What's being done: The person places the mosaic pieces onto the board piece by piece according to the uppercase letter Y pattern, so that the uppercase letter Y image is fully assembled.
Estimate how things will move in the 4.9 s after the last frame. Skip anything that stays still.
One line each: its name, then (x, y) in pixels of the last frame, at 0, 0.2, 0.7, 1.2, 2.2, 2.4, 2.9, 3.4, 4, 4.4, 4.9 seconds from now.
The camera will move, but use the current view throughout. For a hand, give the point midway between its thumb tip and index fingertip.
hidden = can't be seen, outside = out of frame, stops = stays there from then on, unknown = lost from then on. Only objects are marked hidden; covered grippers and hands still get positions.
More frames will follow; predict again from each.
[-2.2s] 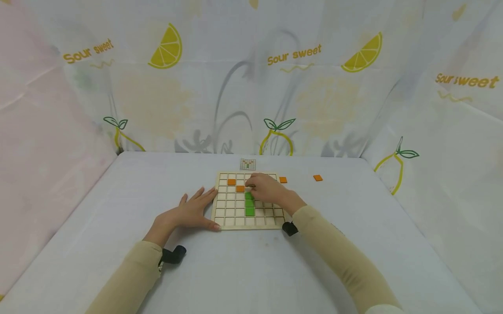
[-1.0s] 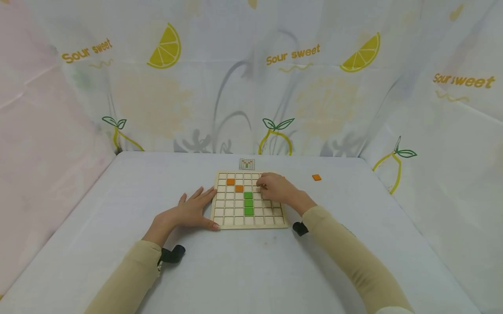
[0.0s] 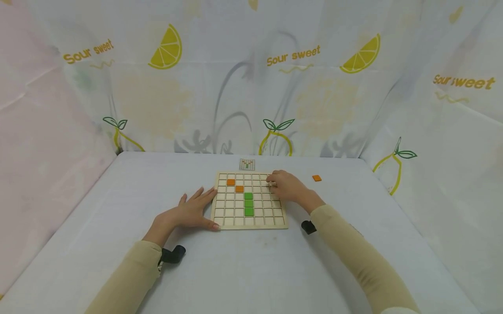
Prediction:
orange square tile: (282, 180) (282, 180) (282, 180) (282, 180) (281, 181) (282, 182) (282, 182) (284, 182) (277, 180) (271, 181) (268, 184)
right hand: (265, 185) (268, 184) (272, 181) (275, 182) (278, 183) (278, 183) (280, 185) (280, 183) (271, 183) (265, 185) (261, 186)

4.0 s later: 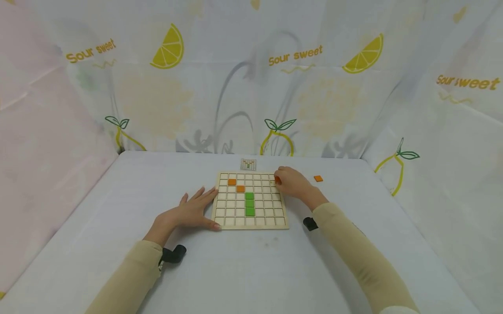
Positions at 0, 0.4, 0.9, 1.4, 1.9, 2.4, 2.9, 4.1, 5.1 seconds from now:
orange square tile: (278, 181) (272, 182) (269, 184) (263, 186) (259, 186) stops
right hand: (273, 183) (266, 185) (262, 186) (257, 189) (253, 189) (252, 191) (252, 191) (261, 186) (276, 185)

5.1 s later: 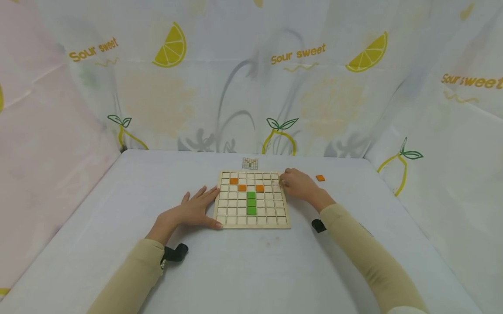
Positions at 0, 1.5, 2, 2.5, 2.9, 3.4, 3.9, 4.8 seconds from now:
orange square tile: (320, 178) hidden hidden hidden (319, 181) (319, 182) (319, 183) (310, 184)
right hand: (278, 184) (305, 180) (311, 180) (314, 181) (314, 183) (316, 185) (317, 188) (306, 188)

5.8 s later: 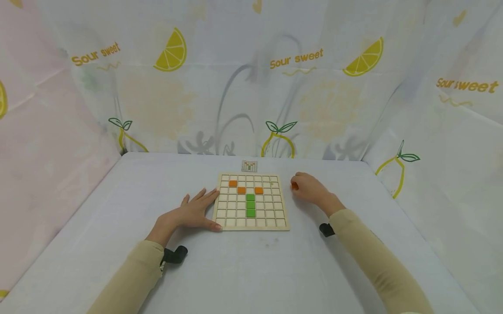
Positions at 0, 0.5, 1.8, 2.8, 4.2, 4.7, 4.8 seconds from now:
orange square tile: (295, 186) (289, 184) (269, 182) stops
right hand: (290, 189) (283, 186) (264, 185) stops

